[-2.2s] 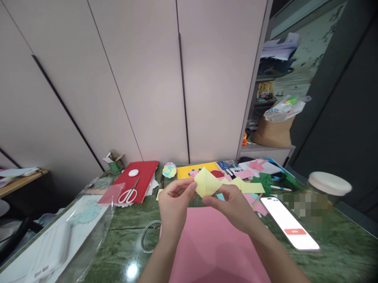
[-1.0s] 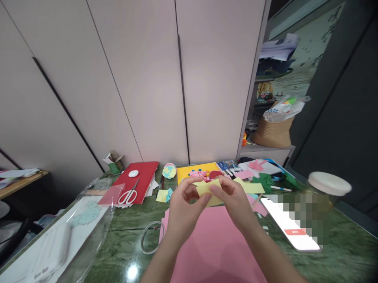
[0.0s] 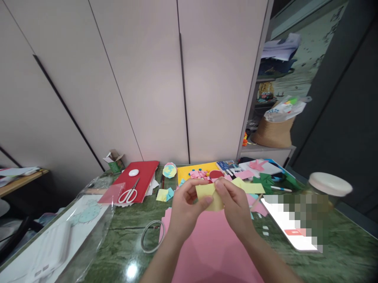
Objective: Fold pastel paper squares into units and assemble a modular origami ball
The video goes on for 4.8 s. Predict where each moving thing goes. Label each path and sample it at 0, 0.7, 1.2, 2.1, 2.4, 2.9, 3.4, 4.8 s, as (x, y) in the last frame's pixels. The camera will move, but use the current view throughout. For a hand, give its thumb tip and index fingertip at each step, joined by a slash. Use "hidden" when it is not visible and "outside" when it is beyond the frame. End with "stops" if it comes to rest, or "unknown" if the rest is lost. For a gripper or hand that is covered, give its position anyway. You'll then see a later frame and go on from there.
yellow folded paper square: (209, 195) (210, 190) (214, 187) (207, 187) stops
left hand: (214, 196)/(207, 185) (209, 195)/(202, 184) (210, 194)/(203, 183) (206, 188)/(201, 181) (207, 188)/(201, 181) (209, 190)/(204, 182) (205, 191)/(199, 183) (202, 186)/(195, 185)
right hand: (218, 181)/(222, 198) (213, 184)/(216, 193) (218, 181)/(216, 185) (208, 187)/(213, 195) (212, 184)/(216, 196) (218, 182)/(216, 194) (220, 179)/(215, 187) (203, 195)/(207, 187)

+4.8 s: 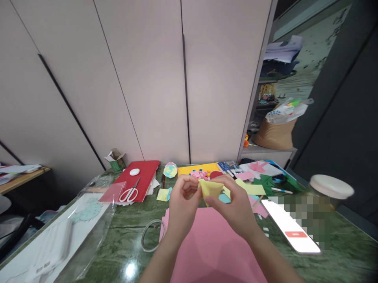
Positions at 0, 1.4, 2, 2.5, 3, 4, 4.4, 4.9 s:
left hand: (203, 186)/(197, 185) (204, 188)/(205, 188) (204, 186)/(198, 176) (201, 188)/(206, 184) (205, 194)/(206, 183) (206, 188)/(202, 180) (206, 188)/(200, 181) (203, 186)/(200, 180)
right hand: (204, 195)/(208, 188) (212, 189)/(211, 177) (214, 184)/(215, 185) (213, 185)/(215, 175) (213, 183)/(218, 167) (214, 186)/(217, 173) (211, 186)/(214, 176) (214, 184)/(214, 176)

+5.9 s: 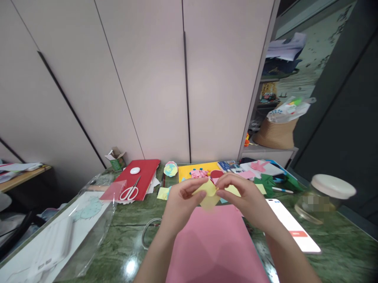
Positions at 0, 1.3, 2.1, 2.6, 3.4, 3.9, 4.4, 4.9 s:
yellow folded paper square: (209, 195) (214, 197) (216, 197) (217, 199) (212, 196) (211, 196) (207, 192) (207, 192)
left hand: (207, 191)/(208, 181) (213, 192)/(211, 185) (211, 194)/(210, 186) (213, 194)/(212, 187) (219, 197)/(212, 186) (216, 199)/(211, 187) (211, 192)/(206, 182) (211, 194)/(205, 183)
right hand: (217, 190)/(219, 193) (219, 189)/(224, 189) (220, 189)/(225, 190) (222, 189)/(225, 190) (221, 189)/(225, 187) (220, 189)/(225, 189) (216, 189)/(221, 195) (218, 191)/(223, 199)

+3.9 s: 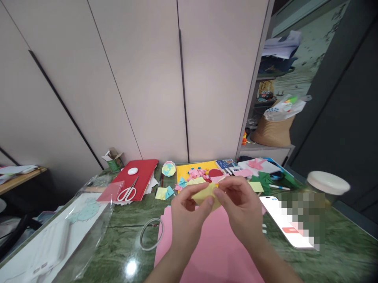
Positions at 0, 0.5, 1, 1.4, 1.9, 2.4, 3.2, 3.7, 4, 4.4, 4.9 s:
yellow folded paper square: (207, 195) (203, 192) (203, 192) (200, 188) (201, 191) (200, 181) (197, 182) (195, 183) (196, 180) (196, 180) (201, 179)
left hand: (212, 198)/(207, 186) (207, 191)/(202, 181) (207, 193)/(202, 182) (207, 190)/(194, 177) (211, 194)/(198, 178) (207, 189)/(197, 178) (201, 186)/(197, 179) (198, 185)/(190, 173) (204, 187)/(195, 176) (205, 188)/(196, 177) (203, 184)/(197, 177)
right hand: (216, 188)/(221, 188) (212, 188)/(217, 194) (214, 190)/(219, 198) (211, 188)/(214, 194) (211, 190)/(211, 193) (210, 186)/(213, 191) (208, 187)/(211, 196) (206, 188)/(210, 197) (209, 186)/(211, 194) (209, 188)/(212, 196) (215, 183)/(215, 174)

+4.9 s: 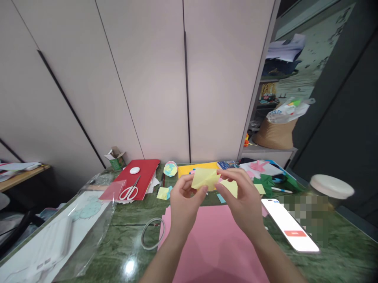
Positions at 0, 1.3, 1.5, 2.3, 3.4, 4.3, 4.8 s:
yellow folded paper square: (204, 179) (200, 182) (202, 183) (204, 179) (212, 183) (210, 180) (208, 179)
left hand: (206, 185)/(200, 177) (205, 185)/(198, 179) (206, 186)/(200, 179) (209, 186)/(198, 175) (218, 197)/(211, 183) (218, 194)/(210, 180) (213, 192)/(207, 179)
right hand: (218, 184)/(219, 175) (221, 184)/(219, 177) (212, 187)/(217, 198) (212, 186)/(218, 195) (214, 187)/(212, 189) (215, 187)/(210, 189) (214, 186)/(214, 192)

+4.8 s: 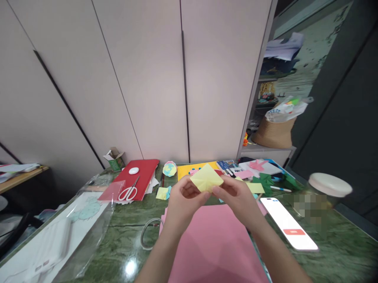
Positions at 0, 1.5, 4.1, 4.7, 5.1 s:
yellow folded paper square: (207, 178) (213, 185) (223, 178) (212, 197) (204, 211)
blue and yellow origami assembly: (164, 193) (164, 193) (172, 184) (204, 215) (205, 225)
left hand: (211, 192)/(205, 179) (208, 193)/(203, 185) (173, 185)/(170, 182) (199, 223)/(196, 216) (206, 237)/(204, 229)
right hand: (212, 186)/(213, 192) (209, 188)/(209, 191) (224, 181)/(224, 176) (220, 220)/(216, 214) (212, 230)/(210, 234)

